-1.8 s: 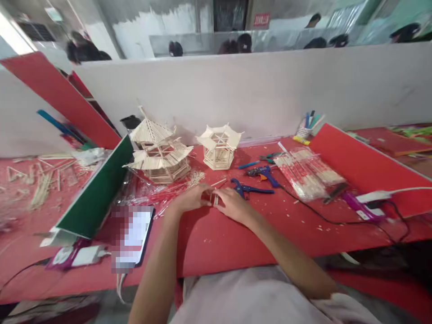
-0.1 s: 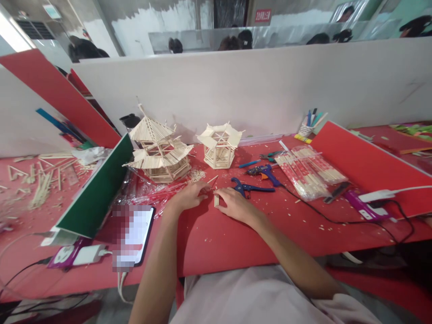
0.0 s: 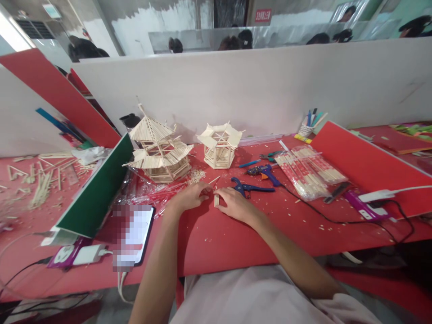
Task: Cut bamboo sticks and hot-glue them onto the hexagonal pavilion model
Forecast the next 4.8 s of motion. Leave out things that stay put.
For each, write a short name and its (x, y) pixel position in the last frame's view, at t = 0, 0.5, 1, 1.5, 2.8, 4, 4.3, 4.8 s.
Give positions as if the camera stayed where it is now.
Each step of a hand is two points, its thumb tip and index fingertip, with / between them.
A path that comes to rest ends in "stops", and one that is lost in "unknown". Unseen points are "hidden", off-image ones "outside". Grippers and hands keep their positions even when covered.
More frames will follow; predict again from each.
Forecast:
long bamboo stick: (213, 181) (215, 179) (210, 177) (218, 177) (196, 164) (230, 172) (237, 172) (235, 174)
bunch of short bamboo pieces: (217, 201) (216, 201) (216, 201) (216, 201) (216, 201) (213, 201) (214, 200) (214, 188)
left hand: (205, 197)/(212, 192) (204, 193)/(216, 191) (200, 191)/(212, 189) (209, 196)/(220, 191) (184, 180)/(191, 175) (218, 197)/(218, 191) (218, 204)/(218, 199) (218, 189)/(219, 188)
right hand: (216, 205)/(211, 195) (226, 198)/(216, 193) (231, 198)/(221, 197) (231, 199)/(221, 197) (206, 178)/(198, 177) (228, 168)/(227, 173) (235, 168)/(232, 170) (231, 170)/(229, 171)

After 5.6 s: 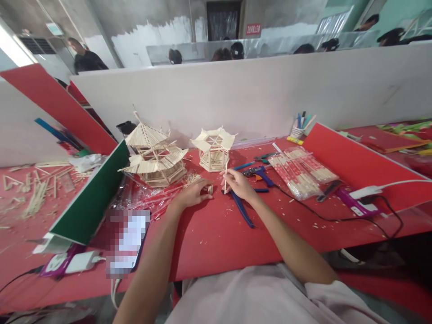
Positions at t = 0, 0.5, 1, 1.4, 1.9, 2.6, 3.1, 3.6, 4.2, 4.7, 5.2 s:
left hand: (212, 196)/(214, 185) (180, 199)/(191, 193) (176, 196)/(182, 196) (173, 198)/(177, 198) (161, 182)/(169, 180) (160, 185)/(168, 183) (211, 196)/(214, 183) (214, 195)/(216, 192) (211, 198)/(214, 188) (213, 199)/(216, 189) (200, 189)/(206, 185)

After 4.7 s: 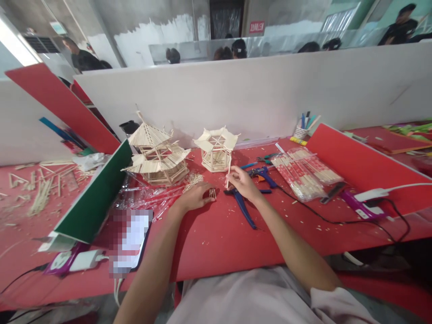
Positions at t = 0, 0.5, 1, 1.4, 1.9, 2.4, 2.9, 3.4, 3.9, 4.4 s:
left hand: (216, 199)/(218, 189) (202, 189)/(208, 185) (208, 193)/(210, 185) (209, 193)/(214, 187) (219, 186)/(221, 185) (217, 185)/(219, 187) (217, 187)/(219, 190) (216, 182)/(214, 185) (215, 179)/(213, 178) (221, 185)/(218, 186)
right hand: (225, 175)/(225, 171) (225, 175)/(225, 171) (225, 178)/(225, 170) (223, 179)/(226, 174) (222, 177)/(226, 176) (220, 179)/(224, 177) (219, 180)/(221, 177) (215, 183)/(216, 178) (215, 181)/(220, 179) (219, 178)/(224, 176)

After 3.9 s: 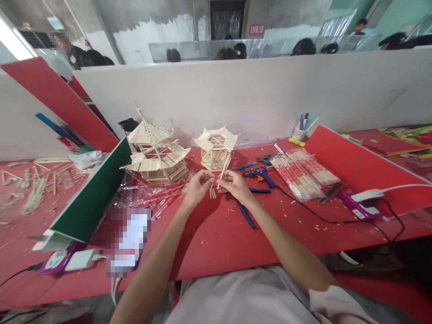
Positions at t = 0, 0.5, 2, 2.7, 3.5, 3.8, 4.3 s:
left hand: (215, 179)/(213, 178) (220, 185)/(218, 185) (215, 186)/(217, 187) (213, 188)/(213, 192) (211, 189)/(212, 192) (212, 189)/(213, 191) (212, 185)/(213, 187)

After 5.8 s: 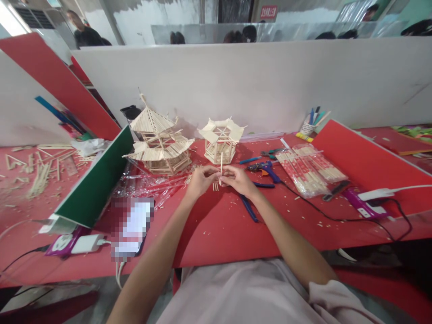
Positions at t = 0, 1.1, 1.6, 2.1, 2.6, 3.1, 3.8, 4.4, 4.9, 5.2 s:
short bamboo piece: (220, 179) (221, 179) (222, 178) (222, 179) (221, 177) (220, 177) (219, 177) (218, 176) (213, 176) (211, 174)
left hand: (224, 173)/(222, 174) (222, 181)/(226, 170) (220, 181)/(226, 171) (222, 182)/(226, 169) (223, 179)/(221, 175) (225, 177)/(223, 179) (224, 177)/(224, 178) (220, 178)/(220, 181) (215, 177)/(214, 181) (213, 176)/(212, 180)
right hand: (218, 178)/(218, 172) (221, 175)/(220, 167) (221, 175)/(220, 167) (221, 175)/(221, 167) (220, 175)/(219, 169) (221, 172)/(222, 170) (220, 173)/(222, 171) (220, 173)/(221, 171) (229, 171)/(229, 164) (234, 199)/(245, 178)

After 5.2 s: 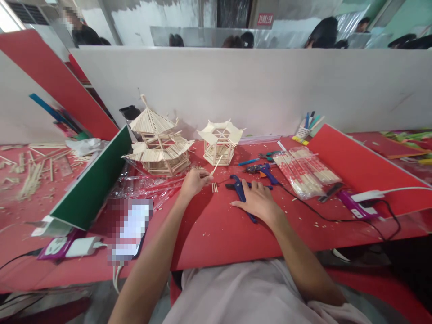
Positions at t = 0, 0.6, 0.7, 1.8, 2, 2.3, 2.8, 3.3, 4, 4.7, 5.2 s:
blue-handled cutting pliers: (242, 193) (231, 177) (228, 179) (223, 179) (223, 179) (223, 179) (227, 179) (224, 182) (228, 179) (242, 194) (244, 198)
long bamboo stick: (216, 167) (212, 163) (213, 164) (213, 169) (213, 169) (213, 169) (217, 168) (217, 166) (208, 171) stops
short bamboo piece: (211, 176) (208, 174) (209, 174) (209, 179) (209, 179) (209, 179) (201, 177) (206, 189) stops
left hand: (212, 177)/(211, 181) (214, 175)/(210, 178) (216, 176)/(210, 179) (216, 179)/(211, 182) (216, 179)/(211, 182) (216, 179)/(210, 182) (209, 180)/(205, 185) (212, 182)/(218, 171) (209, 179)/(211, 170) (203, 191)/(212, 181) (210, 191)/(213, 182)
right hand: (234, 200)/(244, 179) (230, 177)/(225, 176) (228, 178)/(221, 179) (225, 180)/(224, 188) (224, 181)/(226, 190) (224, 180)/(224, 188) (226, 180)/(230, 186) (225, 183)/(233, 187) (227, 182)/(237, 184) (235, 194)/(242, 184) (215, 191)/(213, 183)

